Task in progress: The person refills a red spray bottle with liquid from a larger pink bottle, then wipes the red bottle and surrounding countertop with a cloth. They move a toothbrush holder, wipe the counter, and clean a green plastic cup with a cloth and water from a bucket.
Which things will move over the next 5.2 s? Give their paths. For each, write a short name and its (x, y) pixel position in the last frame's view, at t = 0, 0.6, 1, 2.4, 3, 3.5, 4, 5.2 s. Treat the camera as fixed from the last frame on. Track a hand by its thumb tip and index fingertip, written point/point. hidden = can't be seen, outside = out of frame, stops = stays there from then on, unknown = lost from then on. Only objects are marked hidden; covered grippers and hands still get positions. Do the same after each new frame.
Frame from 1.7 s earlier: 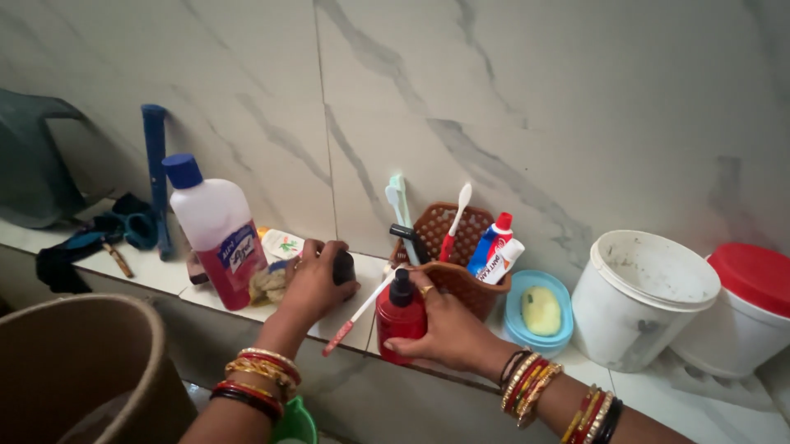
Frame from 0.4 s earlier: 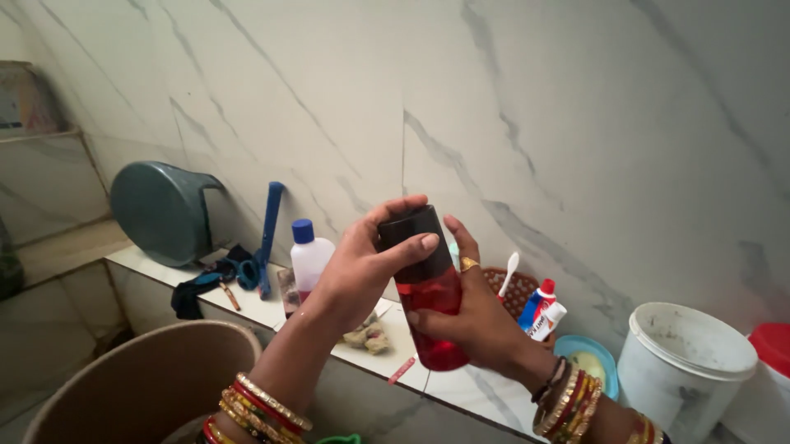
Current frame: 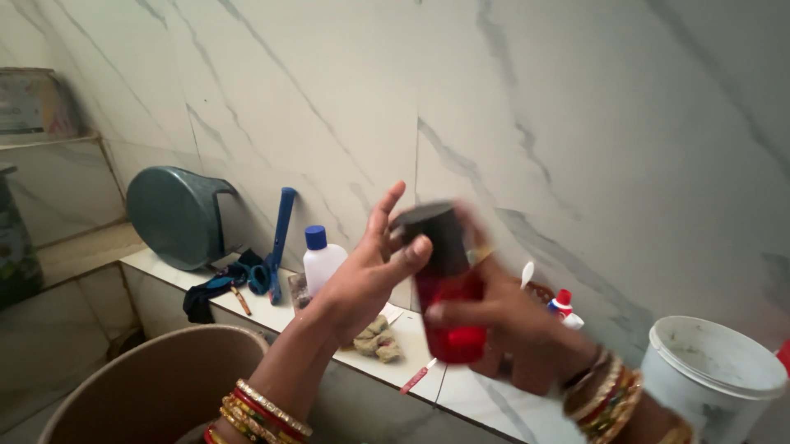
red spray bottle: (453, 316) (457, 278) (463, 274) (450, 263) (519, 208) (454, 257) (458, 284) (517, 208)
black bottle cap: (433, 238) (508, 222) (519, 215) (512, 221) (602, 188) (512, 208) (506, 219) (590, 218)
left hand: (424, 238)/(398, 188) (388, 219)/(394, 206) (427, 255)/(464, 291) (436, 268)/(432, 255) (379, 237)/(373, 225) (438, 259)/(441, 245) (390, 228)/(368, 197) (366, 234)/(376, 235)
right hand: (439, 315)/(458, 213) (466, 256)/(522, 200) (517, 215)/(515, 202) (491, 240)/(520, 209) (552, 194)/(566, 182) (491, 235)/(522, 205) (496, 231)/(527, 188) (544, 207)/(533, 202)

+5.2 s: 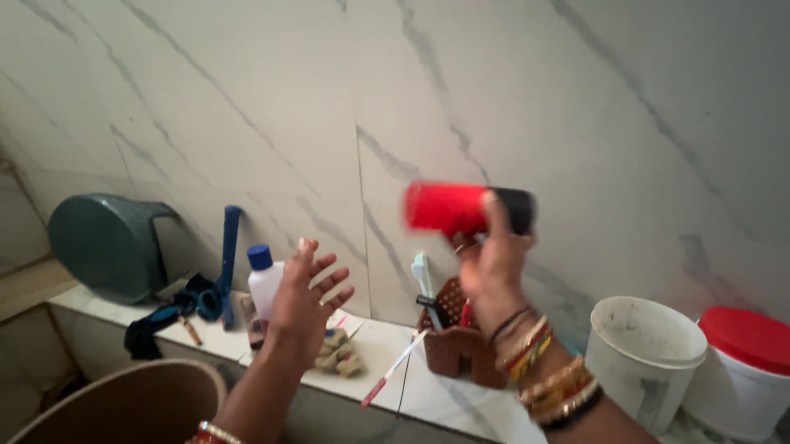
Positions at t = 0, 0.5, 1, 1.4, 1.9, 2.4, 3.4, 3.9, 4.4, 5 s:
red spray bottle: (447, 207) (385, 268) (403, 239) (418, 232) (401, 254) (397, 263) (400, 238) (385, 278) (430, 286) (405, 288)
black bottle cap: (512, 211) (434, 227) (462, 208) (480, 207) (455, 221) (432, 209) (455, 207) (427, 228) (445, 219) (428, 204)
cream and yellow cloth: (338, 354) (338, 354) (338, 354) (338, 354) (338, 354) (338, 354) (338, 354) (338, 354) (350, 365) (455, 242)
left hand: (301, 247)/(316, 246) (391, 294)/(365, 251) (324, 250)/(308, 233) (322, 253)/(316, 241) (397, 301)/(365, 240) (323, 248)/(313, 232) (344, 255)/(312, 221) (392, 312)/(374, 257) (349, 382)/(347, 360) (431, 271)/(404, 221)
right hand: (469, 205)/(463, 200) (419, 243)/(443, 213) (449, 217)/(464, 203) (462, 203)/(468, 198) (439, 219)/(452, 215) (445, 205)/(444, 200) (432, 220)/(435, 208) (405, 251)/(436, 216) (449, 240)/(444, 220) (422, 217)/(426, 212)

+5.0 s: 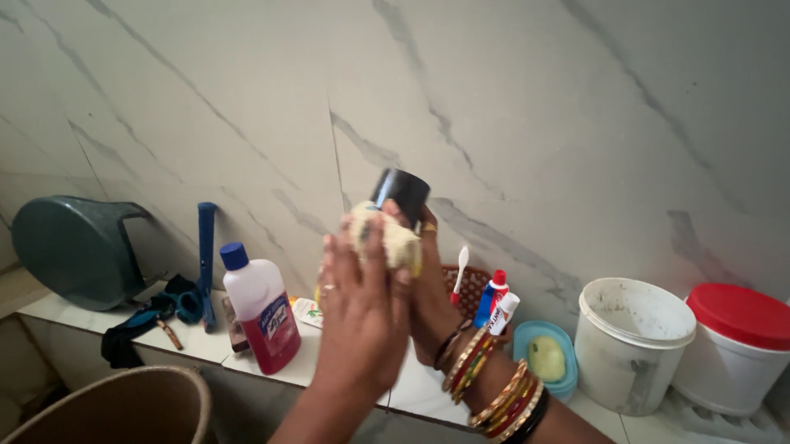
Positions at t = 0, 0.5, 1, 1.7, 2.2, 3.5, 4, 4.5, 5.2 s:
red spray bottle: (378, 284) (354, 287) (298, 302) (299, 332) (407, 257) outside outside stops
black bottle cap: (401, 195) (358, 201) (294, 219) (286, 239) (410, 170) outside outside stops
cream and yellow cloth: (385, 238) (329, 290) (248, 209) (221, 224) (394, 255) outside (576, 415) (485, 438) (270, 293)
brown toothbrush holder with brushes and toothpaste: (475, 311) (475, 311) (475, 311) (475, 311) (475, 311) (475, 311) (475, 311) (475, 311) (385, 321)
left hand: (404, 266)/(374, 215) (313, 251)/(351, 258) (258, 200)/(283, 206) (259, 213)/(254, 201) (361, 266)/(400, 249) (597, 392)/(621, 409) (528, 375)/(553, 387) (485, 432)/outside (269, 298)/(278, 305)
right hand: (393, 209)/(401, 203) (386, 212)/(360, 210) (279, 325)/(337, 219) (305, 292)/(273, 294) (389, 246)/(432, 187) outside outside (523, 379)/(529, 341) (408, 335)/(418, 331)

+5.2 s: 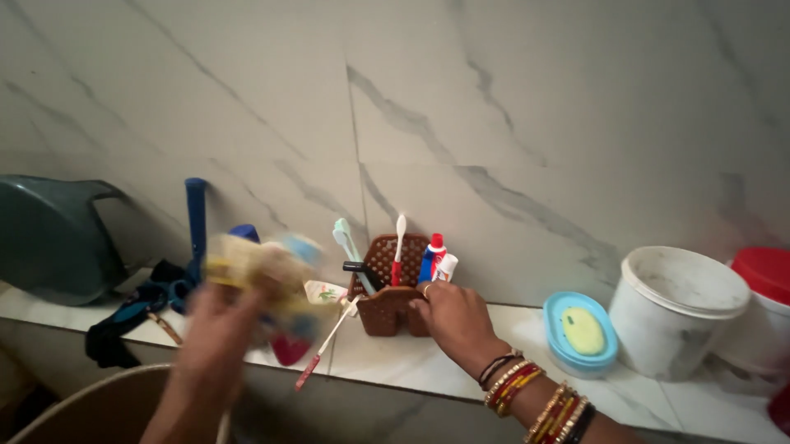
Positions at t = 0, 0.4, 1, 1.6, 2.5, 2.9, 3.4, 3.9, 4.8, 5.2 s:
cream and yellow cloth: (265, 271) (194, 287) (102, 215) (361, 218) (269, 218) (382, 230) (439, 225) (552, 352) (506, 372) (506, 368)
pink cleaner bottle with blue cap: (274, 314) (248, 300) (235, 237) (314, 186) (342, 195) (447, 157) (493, 211) (603, 194) (566, 254) (578, 276)
brown toothbrush holder with brushes and toothpaste: (395, 291) (372, 285) (390, 283) stops
blue soap dish with soap: (580, 333) (580, 333) (580, 333) (580, 333) (580, 333) (580, 333) (580, 333) (580, 333) (531, 318) (531, 314)
left hand: (263, 272)/(273, 279) (257, 283)/(228, 287) (186, 204)/(191, 180) (394, 273)/(376, 213) (335, 218)/(339, 214) (460, 267)/(445, 231) (445, 243)/(492, 241) (554, 354)/(538, 331) (504, 360)/(504, 340) (507, 357)/(509, 332)
right hand: (414, 302)/(423, 297) (374, 296)/(374, 279) (321, 313)/(325, 221) (355, 290)/(353, 230) (374, 239)/(343, 242) (487, 187)/(487, 138) (483, 290)/(490, 200) (590, 208)/(624, 150) (557, 259)/(588, 195) (578, 236)/(616, 184)

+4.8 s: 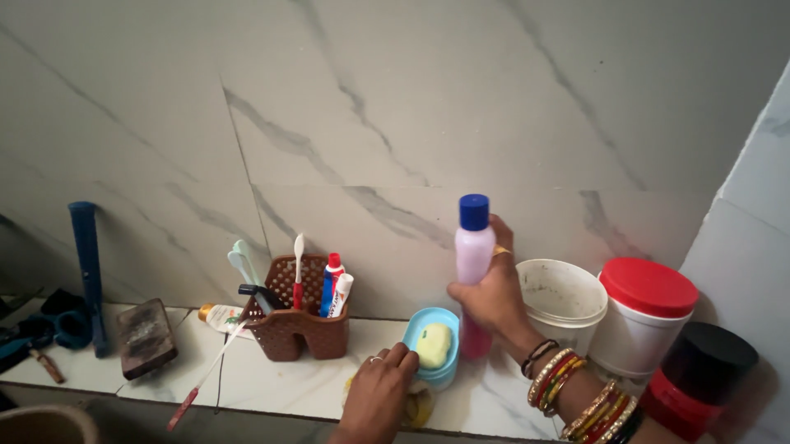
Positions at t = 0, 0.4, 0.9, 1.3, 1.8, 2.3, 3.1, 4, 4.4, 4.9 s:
cream and yellow cloth: (413, 403) (415, 398) (407, 409) (418, 405) (384, 358) (373, 411) (117, 346) (42, 346) (212, 239) (334, 307)
pink cleaner bottle with blue cap: (475, 277) (486, 300) (492, 304) (492, 289) stops
dark rectangular block: (147, 338) (147, 338) (147, 338) (147, 338) (147, 338) (147, 338) (147, 338) (72, 314) (265, 219) (349, 363)
left hand: (413, 389)/(412, 369) (417, 386)/(418, 360) (428, 393)/(435, 369) (404, 382)/(416, 353) (372, 361)/(372, 340) outside/(362, 433) (111, 332)/(107, 335) (25, 311)/(42, 318) (197, 255)/(184, 229) (326, 319)/(317, 289)
right hand: (454, 285)/(479, 220) (469, 261)/(497, 210) (481, 243)/(495, 202) (477, 215)/(499, 181) (405, 324)/(402, 307) (385, 349)/(371, 337) (268, 322)/(262, 313) (248, 300)/(257, 286) (305, 203)/(264, 212) (347, 304)/(309, 318)

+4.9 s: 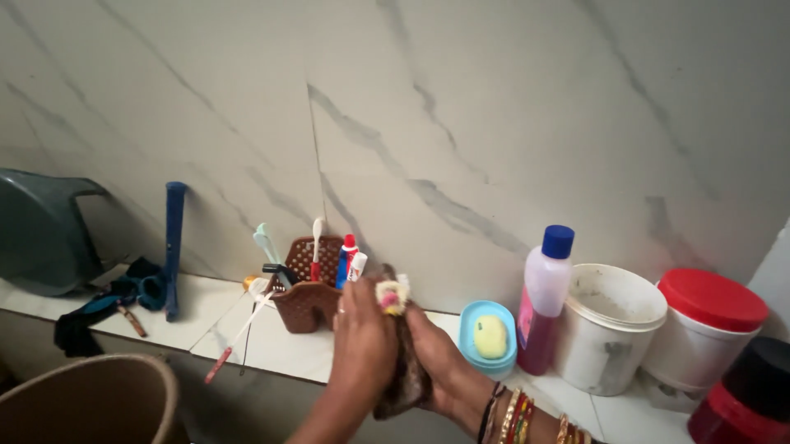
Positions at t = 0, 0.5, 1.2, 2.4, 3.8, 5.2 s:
cream and yellow cloth: (391, 297) (429, 343) (414, 391) (309, 388) outside hidden
dark rectangular block: (402, 352) (426, 311) (436, 346) (437, 336) stops
blue mesh scrubber: hidden hidden hidden outside outside (640, 283)
left hand: (383, 308)/(376, 279) (415, 357)/(418, 332) (406, 419)/(430, 351) (301, 389)/(304, 351) outside (617, 314)/(619, 309)
right hand: (403, 296)/(366, 306) (434, 276)/(413, 283) (490, 363)/(497, 338) (322, 389)/(306, 383) outside (629, 280)/(630, 260)

